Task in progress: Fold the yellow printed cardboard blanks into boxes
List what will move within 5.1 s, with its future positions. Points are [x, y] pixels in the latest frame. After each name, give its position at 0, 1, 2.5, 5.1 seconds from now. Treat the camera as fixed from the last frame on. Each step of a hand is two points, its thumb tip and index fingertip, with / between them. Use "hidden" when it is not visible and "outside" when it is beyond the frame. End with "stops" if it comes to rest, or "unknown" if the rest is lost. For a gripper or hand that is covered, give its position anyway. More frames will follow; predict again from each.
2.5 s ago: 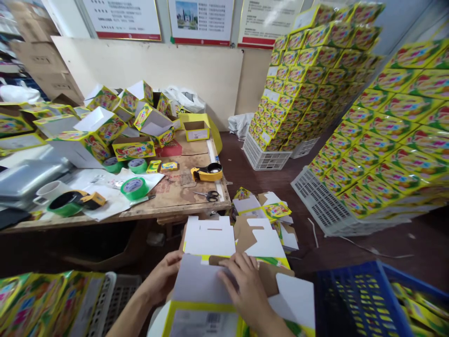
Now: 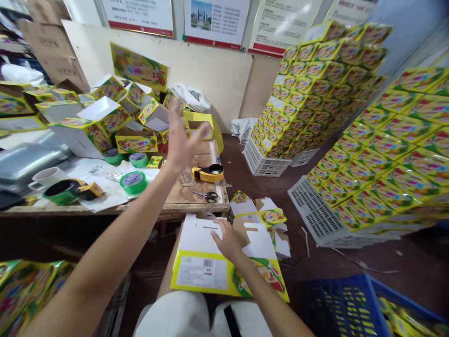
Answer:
yellow printed cardboard box: [139, 67] [123, 77] stops
yellow printed cardboard box: [228, 262] [231, 284] [206, 259] hidden
yellow printed cardboard box: hidden [208, 233] [208, 233] [184, 287]
left hand: [207, 131]/[193, 110] [211, 265]/[201, 275] [182, 250]/[180, 240] [152, 293]/[166, 266]
right hand: [217, 229]/[216, 223] [217, 267]/[220, 272] [213, 249]/[221, 239] [179, 284]/[177, 287]

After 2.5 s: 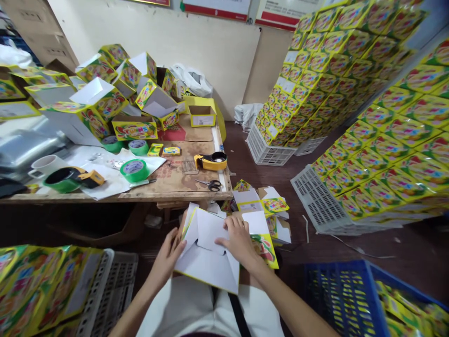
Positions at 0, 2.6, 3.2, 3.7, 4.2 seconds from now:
yellow printed cardboard box: [261, 242] [188, 275] [188, 274] [179, 281] [201, 254]
left hand: [184, 240]/[182, 230] [156, 282]/[169, 256] [186, 296]/[195, 268] [153, 267]/[155, 262] [195, 237]/[186, 223]
right hand: [216, 238]/[224, 228] [182, 273]/[180, 275] [222, 226]/[210, 219] [184, 266]/[193, 246] [212, 253]/[219, 225]

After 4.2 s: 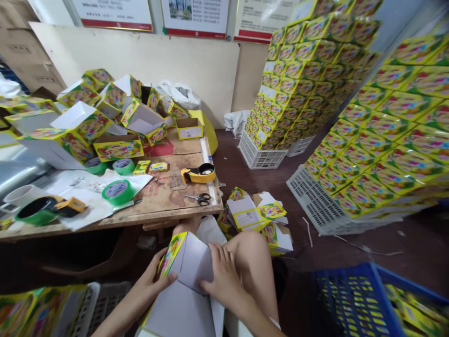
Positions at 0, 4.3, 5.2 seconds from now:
stack of flat yellow cardboard blanks: hidden [179, 304] [209, 322]
yellow printed cardboard box: hidden [199, 249] [160, 280]
left hand: [175, 267]/[170, 247] [143, 264]/[130, 241] [58, 248]/[111, 236]
right hand: [200, 281]/[207, 245] [157, 336]/[150, 330] [72, 280]/[101, 274]

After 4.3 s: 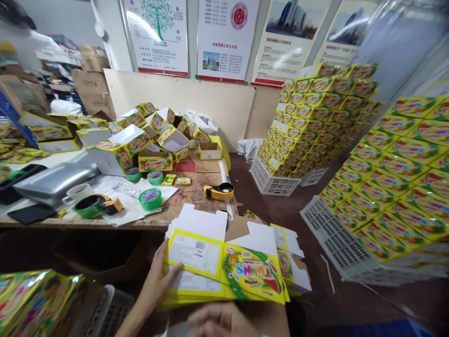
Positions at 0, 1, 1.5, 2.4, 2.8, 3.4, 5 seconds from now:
stack of flat yellow cardboard blanks: [224, 286] [269, 268] stops
yellow printed cardboard box: [224, 257] [213, 262] [207, 248] [219, 264] [222, 264] hidden hidden
yellow printed cardboard box: hidden hidden hidden hidden hidden [230, 264] [205, 247]
left hand: [178, 262]/[166, 240] [140, 228]/[164, 229] unknown
right hand: [207, 310]/[193, 312] [182, 237]/[187, 241] [200, 244]/[207, 254] [234, 224]/[228, 225] [240, 228]/[249, 209] [256, 217]/[253, 203] [205, 248]/[193, 255]

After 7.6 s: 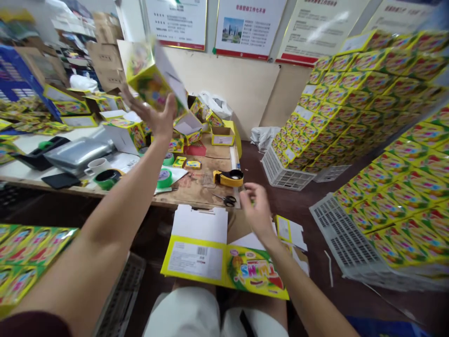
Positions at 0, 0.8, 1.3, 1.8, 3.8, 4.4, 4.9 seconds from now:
yellow printed cardboard box: [226, 255] [231, 259] [239, 236] [226, 227] [147, 73] [143, 106] hidden
yellow printed cardboard box: hidden hidden hidden hidden [231, 250] [228, 246] [202, 239]
right hand: [240, 199]/[242, 189] [206, 222]/[209, 221] [216, 215]/[214, 226] [215, 224]/[218, 231] [206, 228]/[209, 216] [201, 228]/[205, 220] [216, 230]/[210, 237]

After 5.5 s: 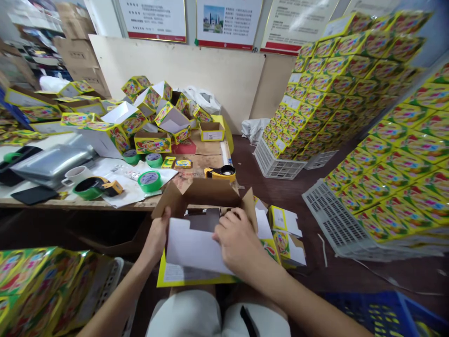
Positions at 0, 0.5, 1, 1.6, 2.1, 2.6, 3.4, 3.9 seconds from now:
yellow printed cardboard box: [207, 229] [208, 233] [211, 240] [215, 239] [48, 9] [76, 85] stops
yellow printed cardboard box: hidden hidden hidden hidden [222, 251] [223, 252] [209, 251] [207, 228]
left hand: [175, 211]/[179, 214] [212, 249]/[211, 215] [181, 225]/[182, 221] [193, 225]/[186, 210] [200, 191]/[180, 147] [199, 278]/[189, 235] unknown
right hand: [214, 235]/[218, 243] [230, 255]/[233, 227] [221, 229]/[228, 224] [227, 224]/[229, 199] [199, 231]/[200, 216] [198, 229]/[198, 223] [194, 231]/[196, 240] [211, 226]/[213, 227]

